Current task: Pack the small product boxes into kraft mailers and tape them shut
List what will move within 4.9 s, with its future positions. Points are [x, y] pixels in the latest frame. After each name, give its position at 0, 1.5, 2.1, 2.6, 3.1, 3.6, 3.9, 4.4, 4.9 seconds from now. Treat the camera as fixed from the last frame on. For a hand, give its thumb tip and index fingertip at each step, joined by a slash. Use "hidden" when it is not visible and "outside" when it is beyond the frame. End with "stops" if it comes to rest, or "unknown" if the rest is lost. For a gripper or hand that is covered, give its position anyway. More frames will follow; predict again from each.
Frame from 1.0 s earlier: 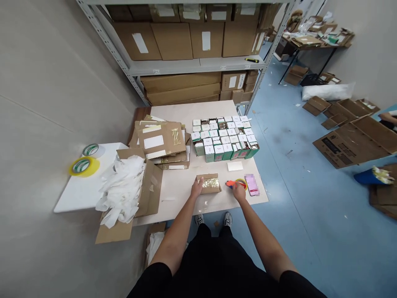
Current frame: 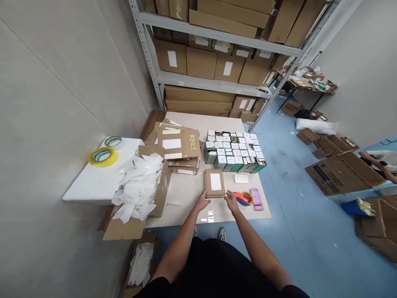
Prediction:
white adhesive shipping label: [241, 178] [241, 176] [241, 176] [236, 173] [226, 162] [242, 165] [230, 168] [222, 165] [229, 169]
right hand: [224, 195]/[226, 190] [244, 187]/[240, 181] [250, 181]/[247, 176] [241, 175]/[241, 177] [250, 169]/[247, 167] [241, 169]/[237, 171] [234, 173]/[229, 175] [233, 174]/[230, 177] [236, 175]/[233, 178]

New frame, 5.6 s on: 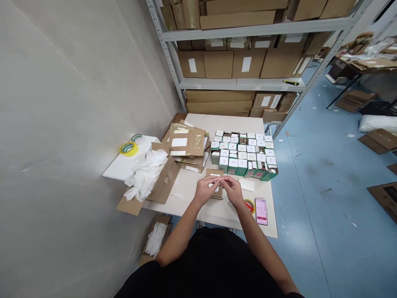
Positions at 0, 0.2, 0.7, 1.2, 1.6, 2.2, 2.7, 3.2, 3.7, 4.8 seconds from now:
white adhesive shipping label: [219, 180] [221, 179] [225, 172] [224, 171] [225, 168] [228, 173] [226, 176] [169, 183] [71, 260] [59, 292]
translucent label backing paper: hidden hidden hidden hidden hidden hidden [233, 171] [197, 182] [132, 233] hidden
left hand: [220, 181]/[222, 179] [223, 182]/[224, 179] [224, 180]/[226, 178] [221, 174]/[223, 175] [227, 178]/[227, 173] [228, 177]/[230, 181] [224, 176]/[224, 177] [168, 186]/[170, 185] [65, 270]/[76, 266] [60, 297]/[69, 294]
right hand: [221, 180]/[219, 182] [223, 179]/[222, 182] [225, 179]/[223, 181] [226, 178]/[224, 180] [229, 178]/[227, 180] [233, 177]/[233, 179] [235, 177]/[234, 179] [203, 185]/[207, 186] [130, 231]/[138, 228] [120, 246]/[124, 244]

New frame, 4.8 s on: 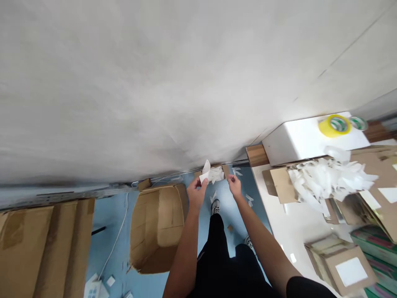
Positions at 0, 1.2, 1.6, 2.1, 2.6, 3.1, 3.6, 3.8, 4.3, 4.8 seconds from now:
small taped kraft mailer box: [343, 267] [343, 267] [343, 267] [343, 267] [343, 267] [341, 254] [338, 247] [336, 240] [367, 258] outside
white adhesive shipping label: [205, 171] outside outside [353, 262] [348, 260] [343, 256] [340, 246] hidden hidden hidden
left hand: [206, 179]/[206, 179] outside outside/[390, 281] [340, 255]/[344, 260] [333, 252]/[336, 256] [331, 250]/[334, 249] [331, 253]/[329, 242] [332, 247]/[321, 228] [355, 266]/[351, 246] outside/[388, 273]
right hand: [228, 177]/[228, 177] outside outside/[396, 296] [348, 270]/[353, 276] [341, 268]/[346, 274] [335, 263]/[341, 271] [341, 265]/[339, 259] [341, 260]/[341, 256] [368, 283]/[369, 270] outside

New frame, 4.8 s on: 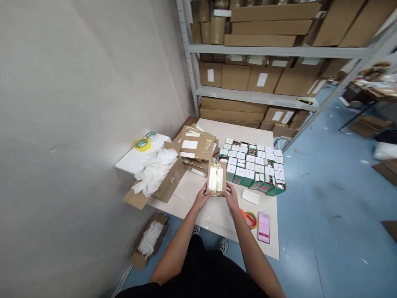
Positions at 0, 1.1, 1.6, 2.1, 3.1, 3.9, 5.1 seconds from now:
small taped kraft mailer box: [216, 179] [92, 265] outside outside hidden hidden hidden
left hand: [213, 193]/[209, 180] outside/[89, 278] outside outside [162, 209]/[161, 200] [195, 179]/[198, 170] [226, 186]/[229, 181]
right hand: [223, 192]/[225, 182] [114, 269]/[116, 255] outside outside [184, 201]/[185, 192] [211, 179]/[215, 174] [241, 199]/[243, 194]

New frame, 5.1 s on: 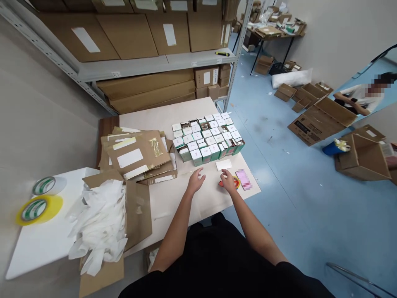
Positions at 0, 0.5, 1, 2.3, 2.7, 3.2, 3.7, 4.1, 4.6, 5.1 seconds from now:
orange and blue tape dispenser: [231, 183] [229, 184] [217, 172] [169, 178] [92, 218] [66, 237] [43, 254] [36, 249] stops
left hand: [205, 176]/[203, 168] [216, 181]/[216, 175] [204, 168]/[203, 163] [83, 216]/[76, 199] outside outside outside [74, 229]/[74, 217] [184, 172]/[185, 165] [197, 166]/[194, 157]
right hand: [222, 176]/[221, 170] [231, 191]/[228, 185] [220, 178]/[219, 176] [166, 192]/[169, 187] [81, 242]/[87, 233] [55, 258]/[58, 251] [34, 271]/[30, 263] [118, 212]/[115, 205] [202, 169]/[204, 161] [203, 164]/[202, 157]

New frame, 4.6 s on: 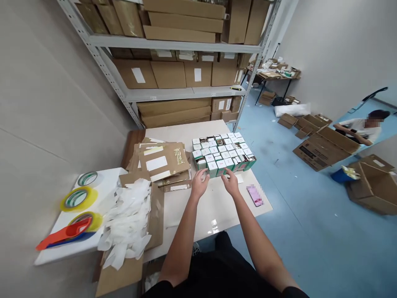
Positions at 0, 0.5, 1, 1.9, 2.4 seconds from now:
small green and white product box: [212, 168] [211, 169] [210, 172] [196, 204] [200, 201]
left hand: [207, 176]/[208, 170] [213, 176]/[210, 168] [210, 177]/[210, 170] [192, 211]/[192, 201] [196, 210]/[198, 205]
right hand: [222, 176]/[223, 169] [219, 174]/[218, 168] [214, 172]/[212, 169] [201, 202]/[204, 200] [201, 199]/[203, 198]

